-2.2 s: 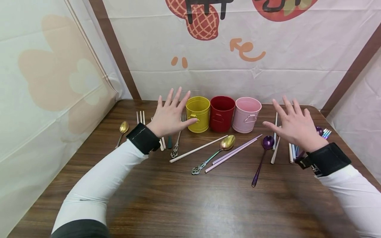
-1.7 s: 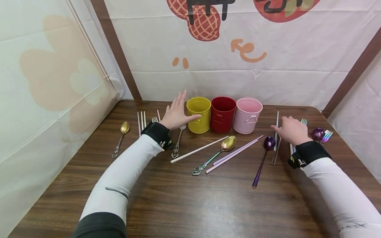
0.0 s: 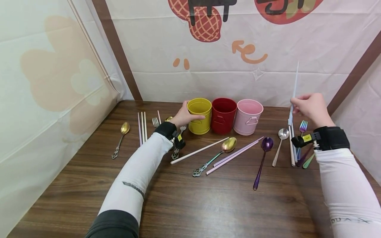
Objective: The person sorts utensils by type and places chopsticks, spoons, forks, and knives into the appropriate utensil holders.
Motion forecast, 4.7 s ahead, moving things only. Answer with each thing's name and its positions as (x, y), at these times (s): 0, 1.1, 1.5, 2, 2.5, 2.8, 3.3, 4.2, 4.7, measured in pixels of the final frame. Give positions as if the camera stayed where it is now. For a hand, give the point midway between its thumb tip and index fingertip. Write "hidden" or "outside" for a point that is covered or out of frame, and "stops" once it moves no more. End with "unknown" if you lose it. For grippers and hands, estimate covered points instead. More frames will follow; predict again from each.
light blue chopstick: (294, 94) (226, 81) (215, 93) (204, 96) stops
right hand: (282, 101) (210, 92) (202, 102) (204, 102) (222, 95) (238, 90) (268, 100) (286, 136) (286, 138)

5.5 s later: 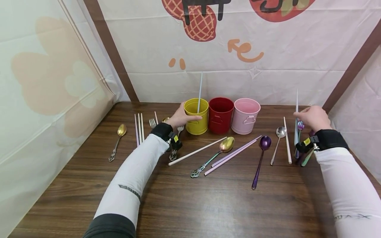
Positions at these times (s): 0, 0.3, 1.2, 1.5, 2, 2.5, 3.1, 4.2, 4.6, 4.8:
light blue chopstick: (296, 118) (292, 98) (263, 58) (244, 66) (215, 85) (209, 93) (197, 95) stops
right hand: (288, 116) (283, 97) (247, 69) (227, 74) (204, 92) (200, 100) (217, 96) (272, 104) (280, 121) (283, 133)

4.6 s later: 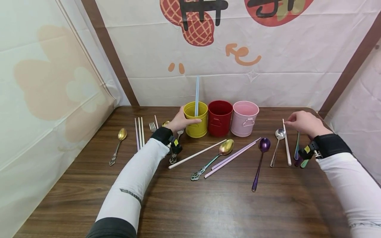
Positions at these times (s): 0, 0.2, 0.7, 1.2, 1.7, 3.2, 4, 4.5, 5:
pale pink chopstick: (286, 142) (286, 142) (287, 141) (289, 138) (289, 113) (228, 80) (211, 95) (209, 96) (193, 96)
right hand: (278, 123) (281, 135) (279, 143) (281, 140) (280, 115) (215, 87) (200, 105) (199, 106) (214, 99)

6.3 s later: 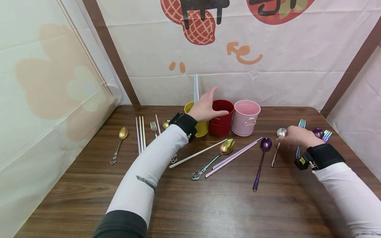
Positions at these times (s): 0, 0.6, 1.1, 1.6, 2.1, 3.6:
silver spoon: (278, 145) (278, 146) (283, 147) (292, 126) (284, 69) (218, 102)
right hand: (273, 142) (271, 149) (275, 150) (283, 125) (272, 74) (222, 107)

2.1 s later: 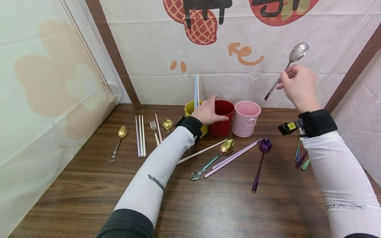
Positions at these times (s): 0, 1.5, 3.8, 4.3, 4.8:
silver spoon: (286, 71) (218, 103) stops
purple spoon: (301, 160) (301, 160) hidden (310, 148) (308, 125)
right hand: (274, 75) (222, 107) unknown

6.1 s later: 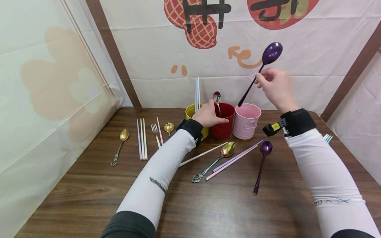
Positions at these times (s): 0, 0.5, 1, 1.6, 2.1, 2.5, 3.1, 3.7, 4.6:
purple spoon: (259, 73) (243, 86) (235, 96) (231, 103) (219, 101) stops
purple spoon: (262, 165) (262, 165) (262, 165) (262, 165) (262, 165) (262, 165) (262, 165) (269, 167) (281, 134)
right hand: (248, 76) (234, 86) (226, 99) (223, 108) (228, 105) (251, 102) (255, 154) (261, 162) (274, 131)

